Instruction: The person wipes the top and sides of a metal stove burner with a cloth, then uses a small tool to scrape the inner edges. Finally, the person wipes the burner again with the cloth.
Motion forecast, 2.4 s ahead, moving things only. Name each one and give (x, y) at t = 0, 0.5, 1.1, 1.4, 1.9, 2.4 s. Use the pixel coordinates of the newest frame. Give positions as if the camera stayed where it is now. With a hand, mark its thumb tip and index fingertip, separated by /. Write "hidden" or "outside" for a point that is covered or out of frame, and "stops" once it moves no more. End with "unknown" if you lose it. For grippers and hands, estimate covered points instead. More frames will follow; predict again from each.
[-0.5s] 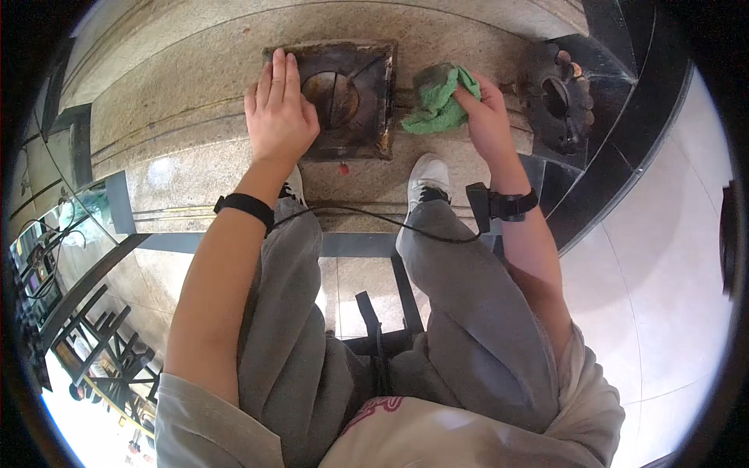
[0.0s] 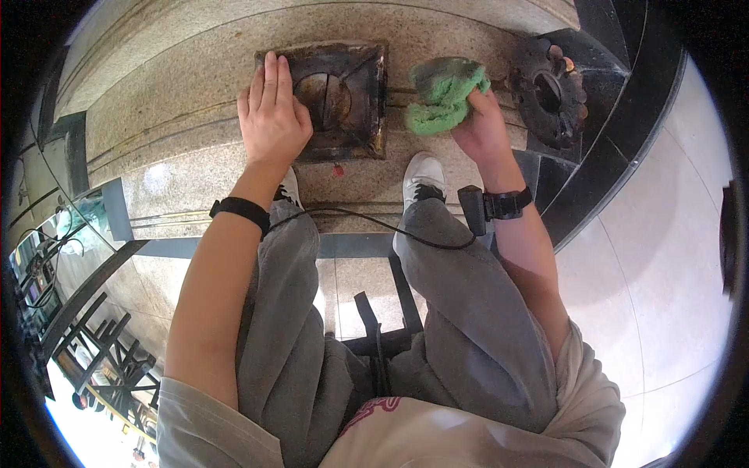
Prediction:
green cleaning cloth: (444, 95) (435, 106) (425, 112) (411, 115) (396, 90) (383, 91)
right hand: (463, 83)/(449, 69) (451, 89)/(432, 78) (437, 93)/(420, 87) (406, 102)/(408, 94) (393, 81)/(412, 77) (390, 104)/(397, 84)

